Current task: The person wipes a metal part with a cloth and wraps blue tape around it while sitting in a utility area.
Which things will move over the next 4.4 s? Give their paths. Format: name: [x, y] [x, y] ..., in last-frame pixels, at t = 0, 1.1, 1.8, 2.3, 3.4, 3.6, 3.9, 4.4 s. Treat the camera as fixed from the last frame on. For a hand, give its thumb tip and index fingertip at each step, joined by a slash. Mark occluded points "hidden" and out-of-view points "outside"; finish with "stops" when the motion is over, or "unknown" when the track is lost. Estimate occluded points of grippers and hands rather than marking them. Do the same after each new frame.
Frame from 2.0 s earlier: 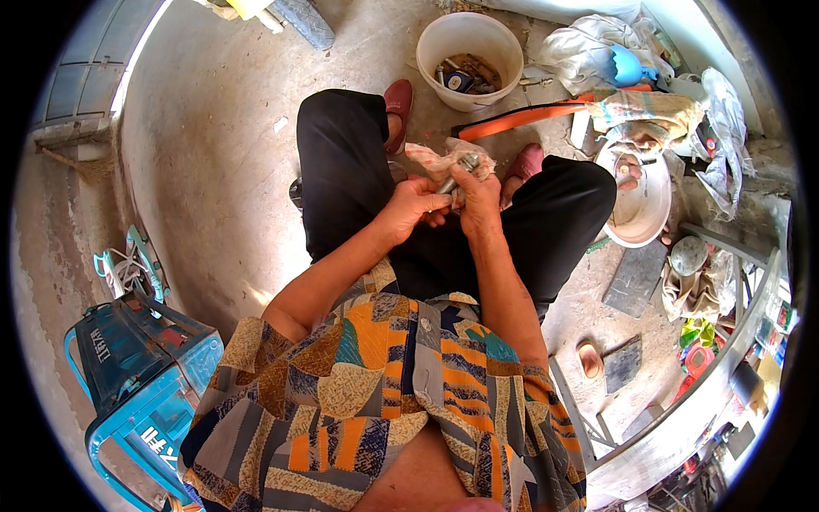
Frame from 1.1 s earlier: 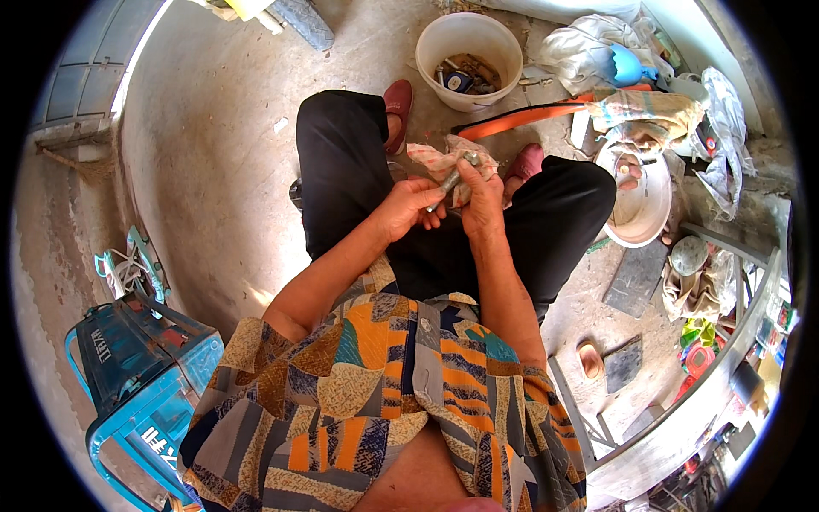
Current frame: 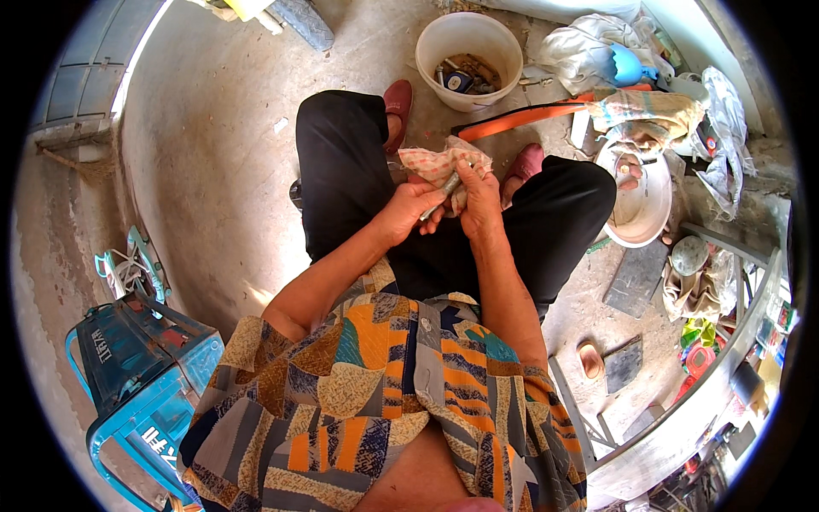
left hand: [443, 192]/[444, 206] [447, 203]/[445, 207] [450, 206]/[450, 213] [445, 210]/[437, 208] [450, 213]/[447, 217] [451, 215]/[446, 212] [452, 212]/[449, 213] [447, 216]/[445, 212]

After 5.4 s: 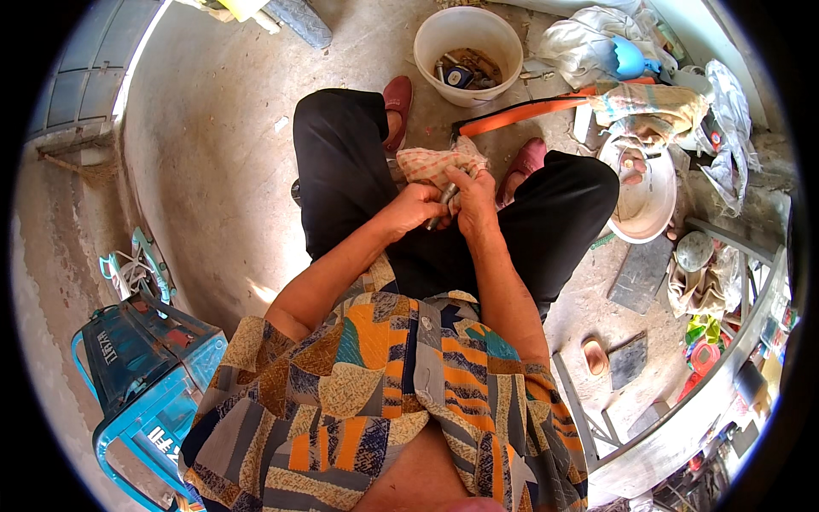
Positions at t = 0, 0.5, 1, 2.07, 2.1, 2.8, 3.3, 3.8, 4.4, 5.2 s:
silver metal expansion bolt: [448, 196] [447, 194] [448, 187] [435, 175] [435, 178] [444, 177] [434, 179] [416, 175] [420, 179] [424, 181]
pink patterned cloth: [442, 163] [441, 162] [443, 163] [441, 183] [441, 185] [452, 174] [447, 173] [434, 181] [433, 180] [439, 177]
left hand: [452, 209]/[450, 213] [453, 207]/[449, 211] [447, 199]/[442, 199] [431, 185]/[428, 174] [431, 185]/[429, 174] [434, 174]/[432, 160] [428, 172]/[440, 169] [404, 156]/[410, 154] [413, 159]/[416, 163] [414, 161]/[417, 165]
right hand: [450, 168]/[452, 165] [467, 155]/[455, 158] [483, 155]/[462, 156] [451, 163]/[440, 168] [451, 163]/[440, 167] [433, 176]/[430, 175] [420, 188]/[419, 185] [417, 196]/[417, 195] stops

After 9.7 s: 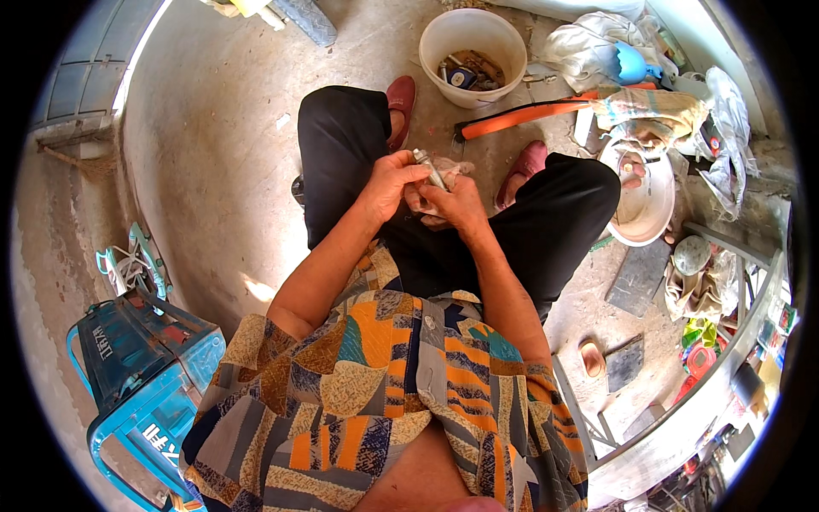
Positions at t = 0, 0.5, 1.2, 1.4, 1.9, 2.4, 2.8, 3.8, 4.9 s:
silver metal expansion bolt: [433, 173] [432, 172] [434, 170] [430, 168] [431, 165] [399, 149] [287, 133] hidden hidden
pink patterned cloth: [444, 179] [444, 178] [445, 178] [443, 179] [442, 181] [437, 180] [437, 184] [471, 203] [460, 188]
left hand: [425, 166]/[427, 165] [427, 165]/[429, 166] [429, 168]/[433, 168] [426, 165]/[428, 165] [425, 162]/[432, 163] [392, 135]/[404, 137] [289, 128]/[302, 126] [383, 207]/[376, 197] [358, 201]/[340, 186]
right hand: [425, 188]/[425, 191] [427, 187]/[427, 191] [428, 184]/[427, 189] [426, 186]/[423, 191] [429, 186]/[424, 189] [432, 188]/[433, 194] [441, 185]/[440, 184] [468, 175]/[469, 171] [460, 176]/[461, 171]

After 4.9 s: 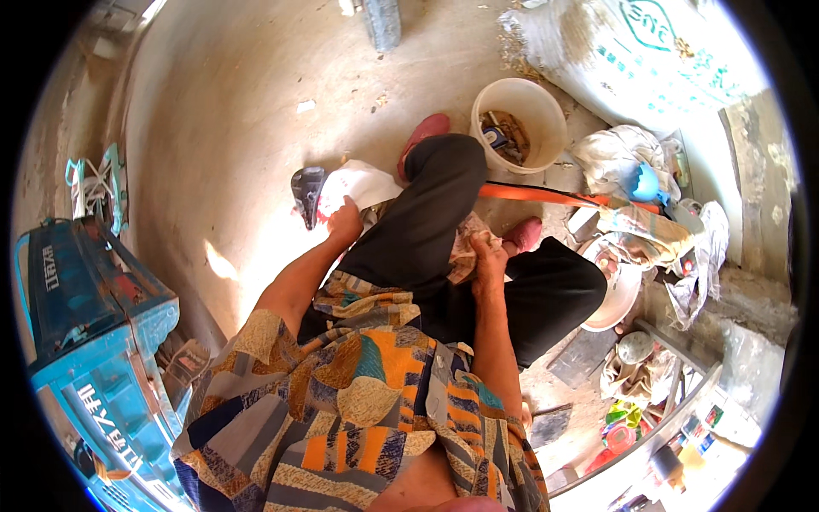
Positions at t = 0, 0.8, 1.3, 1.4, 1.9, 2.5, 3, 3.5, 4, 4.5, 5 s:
pink patterned cloth: [468, 246] [470, 221] [484, 219] [485, 216] [487, 214] [483, 211] [476, 238] [500, 241] [494, 240] [500, 257] [491, 243]
blue tape measure with yellow strap: [494, 136] [494, 136] [494, 136] [494, 136] [491, 138] [509, 124] [518, 201] [486, 225] [458, 245] [488, 241] [485, 231]
left hand: [357, 217]/[343, 196] [475, 115]/[479, 106] [491, 131]/[487, 128] [484, 141]/[479, 135] [482, 146]/[479, 127] [500, 130]/[499, 121] [495, 194]/[511, 180] [485, 206]/[494, 199] [478, 220]/[479, 228] [498, 247]/[503, 219] [477, 225]/[486, 208]
right hand: [473, 236]/[473, 230] [450, 236]/[451, 241] [462, 243]/[463, 241] [467, 242]/[466, 238] [480, 236]/[477, 230] [473, 235]/[463, 239] [494, 234]/[487, 222] [522, 260]/[509, 235] [466, 257]/[480, 241] [517, 222]/[498, 215] [503, 229]/[496, 218]

